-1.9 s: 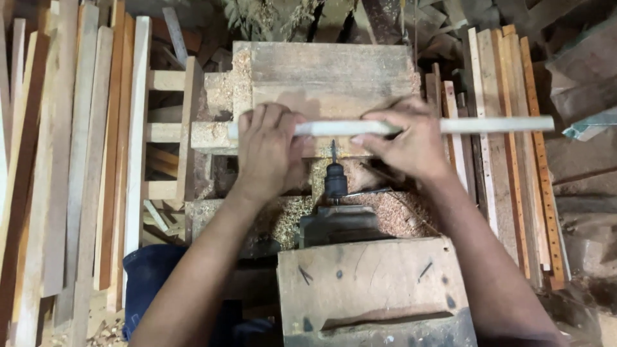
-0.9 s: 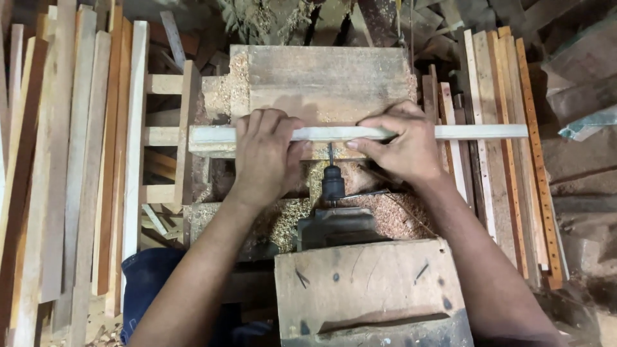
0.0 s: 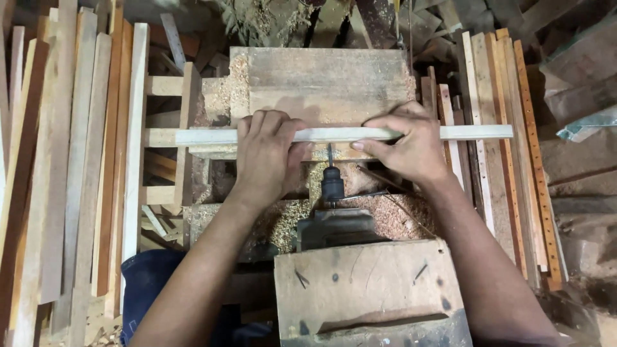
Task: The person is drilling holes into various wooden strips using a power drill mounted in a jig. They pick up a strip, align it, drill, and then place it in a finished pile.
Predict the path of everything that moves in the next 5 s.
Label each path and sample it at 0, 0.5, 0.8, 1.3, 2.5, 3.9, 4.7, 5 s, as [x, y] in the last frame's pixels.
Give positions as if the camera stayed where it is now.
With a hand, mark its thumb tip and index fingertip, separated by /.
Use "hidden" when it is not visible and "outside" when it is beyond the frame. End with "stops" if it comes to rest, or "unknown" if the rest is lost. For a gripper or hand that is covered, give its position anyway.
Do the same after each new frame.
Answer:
whitish wooden strip: [344, 134] [342, 142] [333, 130] [324, 135] [308, 134] [272, 138] [254, 138] [252, 142]
left hand: [308, 146]/[302, 129] [304, 152]/[299, 137] [293, 150]/[299, 130] [308, 146]/[302, 131] [316, 142]/[307, 130] [306, 147]/[300, 132] [308, 144]/[304, 129] [307, 149]/[302, 133]

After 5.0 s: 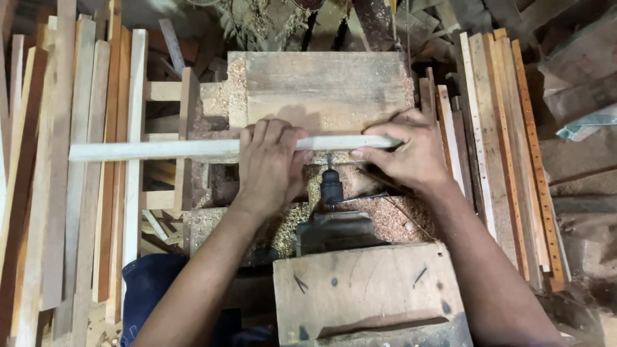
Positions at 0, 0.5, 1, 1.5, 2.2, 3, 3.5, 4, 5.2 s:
whitish wooden strip: [251, 147] [236, 143] [228, 139] [218, 152] [204, 144] [189, 145] [171, 145] [171, 148] [157, 146]
left hand: [306, 152]/[301, 136] [309, 149]/[304, 133] [294, 150]/[296, 132] [307, 156]/[306, 142] [311, 150]/[306, 134] [311, 151]/[304, 135] [296, 147]/[294, 134] [308, 150]/[305, 137] [309, 151]/[308, 138]
right hand: [356, 149]/[365, 130] [357, 146]/[365, 129] [358, 143]/[365, 124] [354, 152]/[358, 137] [352, 147]/[356, 132] [347, 146]/[348, 130] [350, 143]/[350, 127] [348, 148]/[348, 133] [347, 147]/[345, 134]

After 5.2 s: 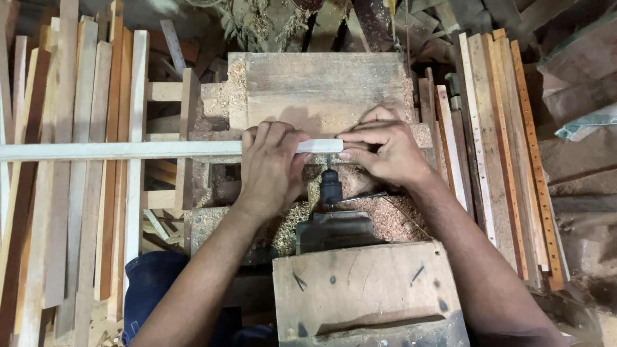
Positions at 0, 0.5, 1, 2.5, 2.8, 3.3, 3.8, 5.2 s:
whitish wooden strip: [156, 149] [212, 149] [370, 130] hidden hidden hidden hidden hidden
pale pinkish wooden strip: [61, 157] [61, 157] [61, 157] [61, 157] [61, 157] [61, 157] [47, 200] [303, 134]
left hand: [307, 155]/[306, 141] [265, 150]/[273, 135] [369, 150]/[367, 140] [178, 238]/[161, 211] [103, 278]/[82, 280] [57, 282]/[49, 286] outside [117, 215]/[104, 200]
right hand: [345, 150]/[343, 138] [373, 150]/[383, 103] [486, 217]/[490, 196] [359, 191]/[342, 153] [148, 221]/[118, 197] [73, 255]/[46, 237] [7, 280]/outside [221, 188]/[207, 170]

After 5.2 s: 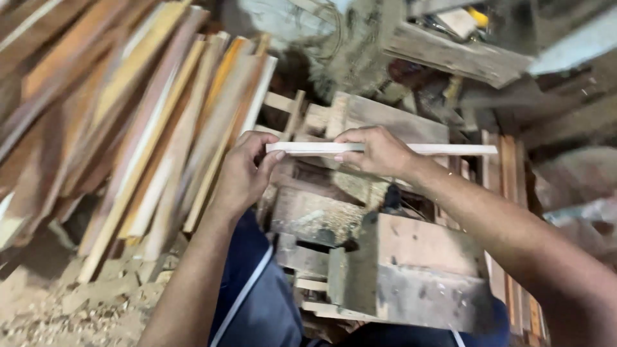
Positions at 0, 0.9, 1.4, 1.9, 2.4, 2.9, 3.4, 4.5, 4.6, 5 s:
pale pinkish wooden strip: [382, 148] [481, 189] [485, 190] [485, 193] [476, 193] [474, 194] [464, 189] [453, 184] stops
left hand: [282, 150]/[278, 138] [386, 166]/[389, 159] [397, 167]/[398, 160] [395, 168]/[397, 163] [387, 169]/[386, 159] [385, 172]/[385, 163] [375, 165]/[376, 156] [383, 167]/[385, 157] [382, 167]/[384, 158] [382, 168]/[380, 161]
right hand: [337, 159]/[332, 145] [416, 177]/[426, 160] [419, 176]/[428, 167] [420, 179]/[428, 170] [411, 174]/[419, 166] [412, 175]/[421, 165] [419, 177]/[430, 166] stops

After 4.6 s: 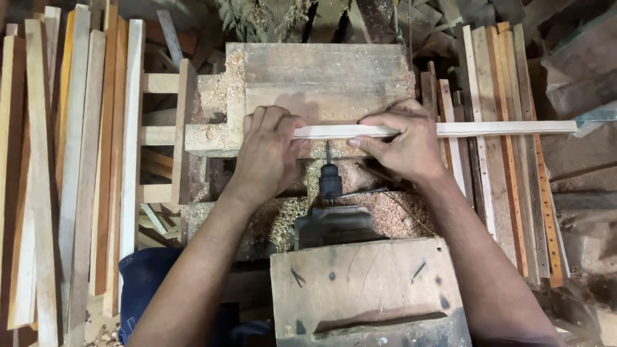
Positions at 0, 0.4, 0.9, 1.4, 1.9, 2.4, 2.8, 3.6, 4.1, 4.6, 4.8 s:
pale pinkish wooden strip: [415, 129] [416, 135] [403, 132] [402, 133] [390, 132] [387, 132] [375, 131] [361, 129] [357, 131] [350, 126] [342, 129]
right hand: [352, 142]/[361, 124] [355, 143]/[360, 125] [352, 141]/[362, 125] [358, 140]/[365, 123] [351, 141]/[359, 126] [355, 142]/[363, 120] [352, 141]/[361, 124] [355, 140]/[363, 123] [351, 140]/[359, 124] [363, 135]/[369, 119] [354, 140]/[363, 122]

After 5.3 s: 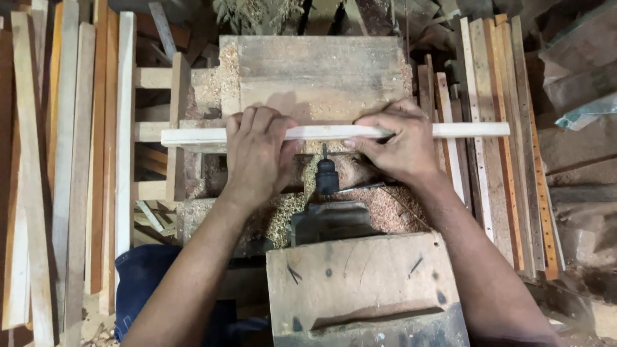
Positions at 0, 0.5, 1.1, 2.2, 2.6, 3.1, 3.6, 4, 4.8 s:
pale pinkish wooden strip: [335, 132] [321, 126] [315, 131] [301, 131] [287, 126] [282, 129] [268, 127] [264, 128] [248, 128]

